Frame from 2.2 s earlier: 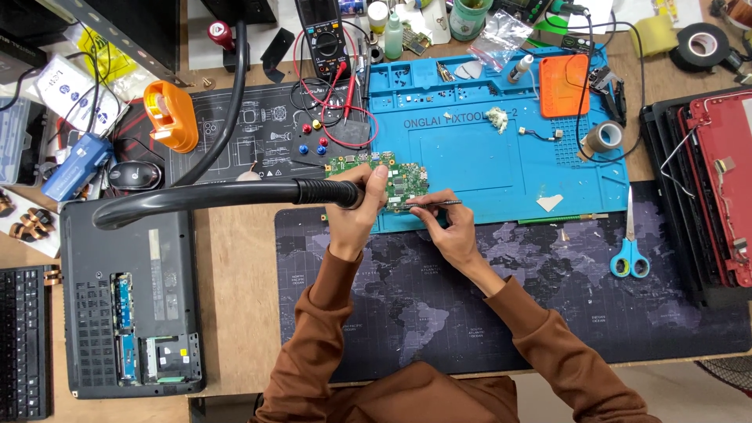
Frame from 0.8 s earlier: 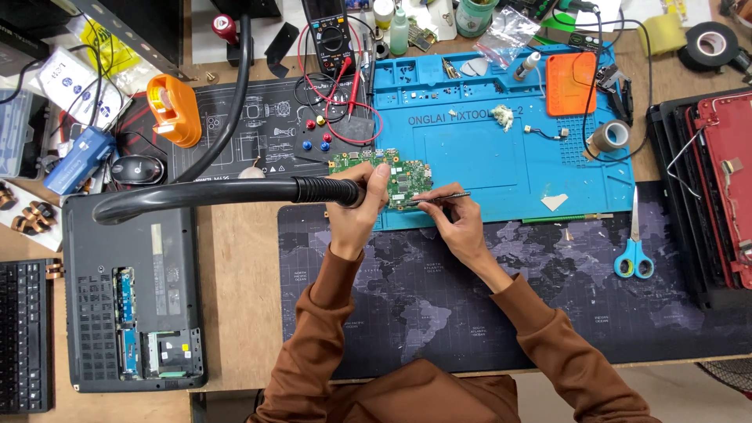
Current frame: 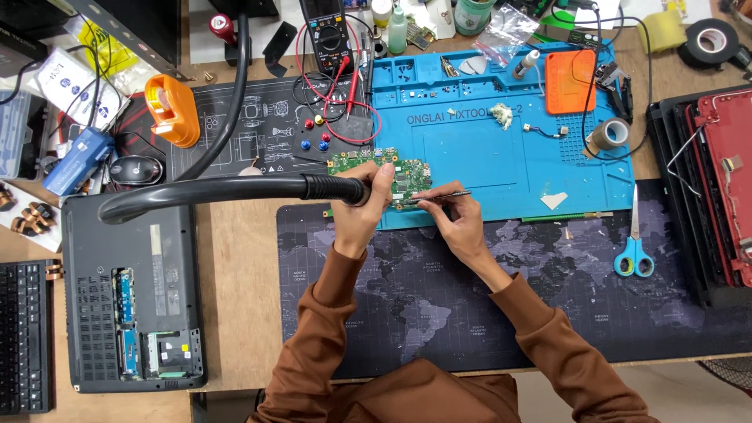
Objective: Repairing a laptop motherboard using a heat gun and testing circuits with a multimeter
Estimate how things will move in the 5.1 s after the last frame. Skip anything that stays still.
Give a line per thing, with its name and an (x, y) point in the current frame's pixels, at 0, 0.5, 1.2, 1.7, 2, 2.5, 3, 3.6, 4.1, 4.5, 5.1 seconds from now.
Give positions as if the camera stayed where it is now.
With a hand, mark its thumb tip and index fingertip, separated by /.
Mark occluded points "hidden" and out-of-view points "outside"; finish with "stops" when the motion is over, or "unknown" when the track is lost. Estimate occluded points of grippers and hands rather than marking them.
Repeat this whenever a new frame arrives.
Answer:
black hot air gun with hose: (350, 189) (350, 186) (353, 186) (353, 183) (357, 186) (335, 186) (309, 204) (261, 228) (257, 229) (259, 230) (328, 216)
metal tweezers: (441, 196) (438, 199) (436, 203) (436, 203) (437, 203) (437, 203) (442, 151) (408, 99) (406, 99) (468, 103) (470, 188)
left hand: (391, 161)/(385, 203) (391, 157)/(386, 199) (393, 159)/(387, 201) (392, 157)/(387, 198) (396, 161)/(388, 201) (376, 160)/(371, 199) (343, 171)/(340, 214) (296, 215)/(296, 252) (289, 217)/(290, 252) (268, 211)/(279, 246) (315, 207)/(321, 190)
right hand: (416, 202)/(423, 196) (412, 204)/(419, 197) (413, 207)/(418, 200) (414, 207)/(419, 201) (415, 206)/(420, 200) (414, 206)/(420, 200) (421, 146)/(427, 146) (391, 96)/(399, 98) (385, 96)/(394, 100) (448, 111)/(447, 107) (393, 267)/(383, 251)

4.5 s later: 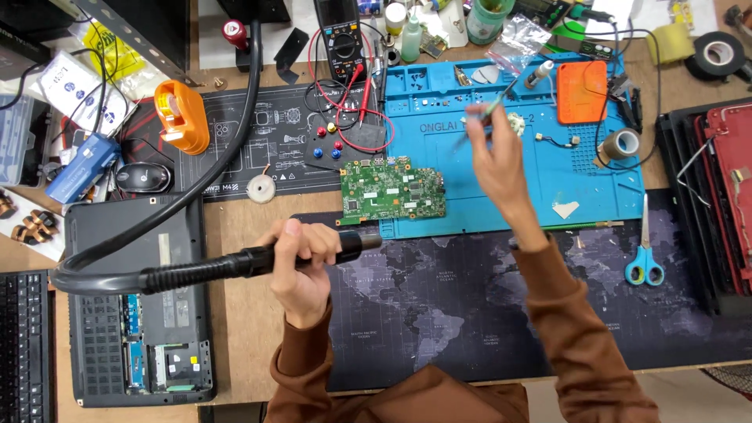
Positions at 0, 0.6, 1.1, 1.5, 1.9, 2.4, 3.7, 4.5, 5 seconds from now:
black hot air gun with hose: (300, 250) (371, 223) (399, 227) (343, 214) (244, 177) (158, 118) (184, 3) outside outside
metal tweezers: (485, 115) (484, 199) (484, 199) (484, 199) (484, 199) (484, 199) (484, 199) (489, 204) (488, 188)
left hand: (293, 225)/(304, 261) (348, 223)/(353, 206) (397, 311)/(361, 260) (310, 263)/(289, 238) (214, 252)/(168, 226) (139, 186)/(133, 196) (192, 27)/(213, 50) (461, 193)/(479, 188) (464, 179)/(467, 184)
right hand: (468, 124)/(466, 119) (416, 281)/(404, 264) (400, 229)/(373, 220) (348, 231)/(316, 210) (202, 321)/(185, 294) (268, 292)/(264, 275) (275, 256)/(243, 228) (487, 211)/(489, 203) (497, 196)/(513, 167)

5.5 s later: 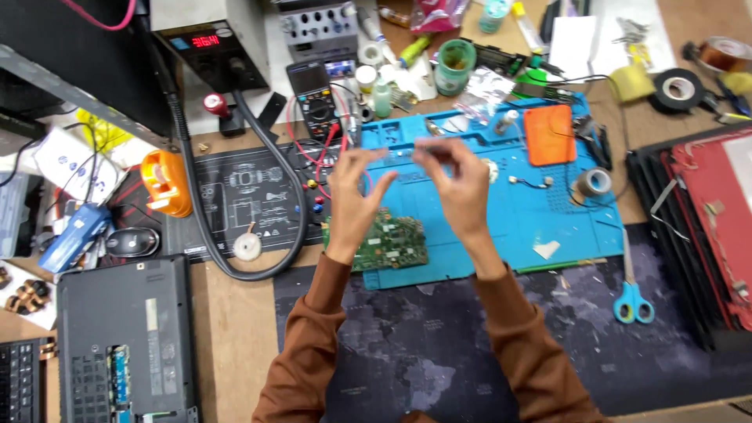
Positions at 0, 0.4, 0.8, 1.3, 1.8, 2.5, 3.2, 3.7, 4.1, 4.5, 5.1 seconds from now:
metal tweezers: (402, 150) (342, 54) (331, 33) (323, 26) hidden hidden hidden hidden hidden hidden hidden
crumpled white cleaning wad: (491, 170) (491, 170) (491, 170) (491, 170) (491, 170) (491, 170) (489, 169) (435, 239) (393, 256) (402, 266) (398, 264)
left hand: (396, 174)/(388, 156) (319, 136)/(321, 119) (305, 137)/(314, 128) (312, 143)/(316, 132) (330, 216)/(329, 203) (345, 258)/(344, 240) (430, 241)/(432, 229) (432, 249)/(438, 236) (405, 260)/(396, 252) (332, 271)/(329, 266) (335, 276)/(334, 268)
right hand: (413, 151)/(417, 144) (338, 56)/(341, 48) (323, 29)/(324, 28) (326, 44)/outside (403, 185)/(405, 164) (435, 253)/(433, 231) (475, 182)/(477, 167) (430, 241)/(434, 229) (401, 265)/(390, 256) (406, 270)/(402, 266) (404, 263)/(399, 267)

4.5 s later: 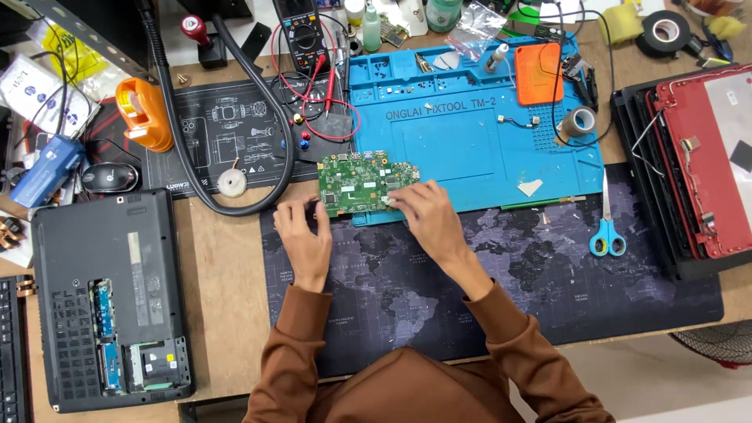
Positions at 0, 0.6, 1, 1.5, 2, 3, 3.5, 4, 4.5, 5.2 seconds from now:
crumpled white cleaning wad: (389, 200) (386, 199) (380, 205) (418, 171) (420, 178) stops
red multimeter probe: (330, 88) (330, 88) (330, 88) (330, 88) (330, 88) (328, 71) (278, 33) (291, 182) (354, 229) (365, 220)
black multimeter probe: (343, 87) (343, 87) (343, 87) (343, 87) (343, 87) (342, 73) (305, 19) (390, 178) (432, 224) (436, 215)
left hand: (320, 203)/(316, 199) (322, 209)/(321, 201) (321, 211)/(320, 202) (329, 208)/(336, 200) (328, 210)/(338, 202) (331, 89)/(330, 74) (283, 47)/(270, 29) (305, 182)/(309, 171) (371, 222)/(366, 217) (382, 215)/(377, 213)
right hand: (393, 203)/(389, 199) (391, 198)/(386, 202) (388, 203)/(382, 210) (421, 173)/(419, 160) (445, 176)/(442, 162) (345, 85)/(356, 62) (316, 35)/(310, 14) (377, 190)/(379, 196) (415, 215)/(416, 214) (420, 212)/(422, 212)

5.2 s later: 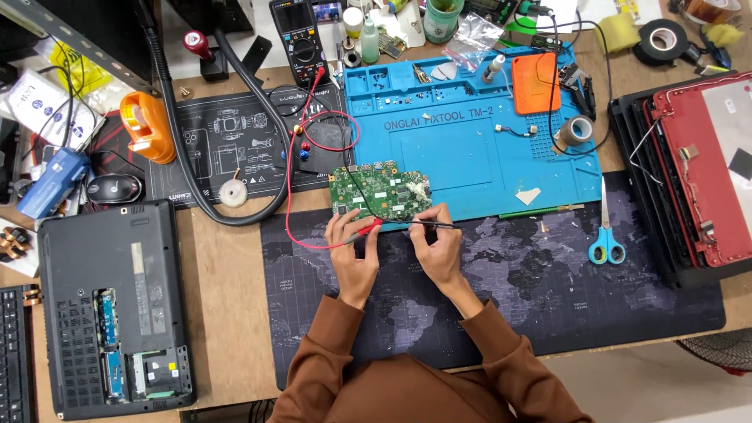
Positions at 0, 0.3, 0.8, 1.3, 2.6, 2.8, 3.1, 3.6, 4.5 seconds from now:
red multimeter probe: (363, 230) (364, 232) (365, 232) (309, 214) stops
left hand: (380, 225)/(374, 224) (381, 226)/(376, 224) (381, 226)/(377, 225) (326, 206)/(321, 204) stops
right hand: (418, 222)/(419, 221) (416, 223)/(417, 222) (414, 222)/(415, 222) (414, 223)/(417, 223) (424, 210)/(424, 213) (429, 208)/(428, 215) (424, 210)/(425, 217) stops

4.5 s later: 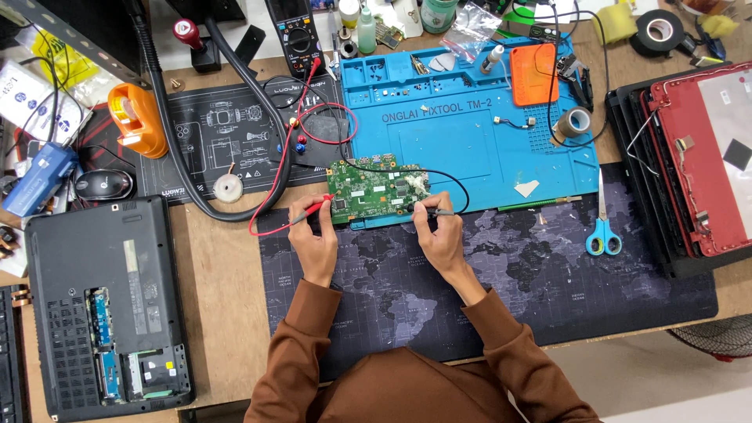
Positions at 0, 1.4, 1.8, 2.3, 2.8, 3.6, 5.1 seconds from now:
crumpled white cleaning wad: (417, 182) (417, 182) (447, 168) stops
red multimeter probe: (313, 208) (313, 208) (312, 209) (314, 209) (375, 192) stops
black multimeter probe: (434, 213) (432, 207) (462, 198) (475, 189) (457, 182) (453, 192) (437, 206)
left hand: (327, 201)/(324, 202) (327, 201)/(325, 202) (326, 201)/(324, 202) (328, 200)/(325, 200) (388, 192)/(387, 191) stops
right hand: (419, 205)/(421, 212) (415, 200)/(415, 201) (457, 190)/(454, 186) (467, 180)/(460, 186) (445, 184)/(440, 178) (437, 190)/(434, 190) (420, 208)/(418, 205)

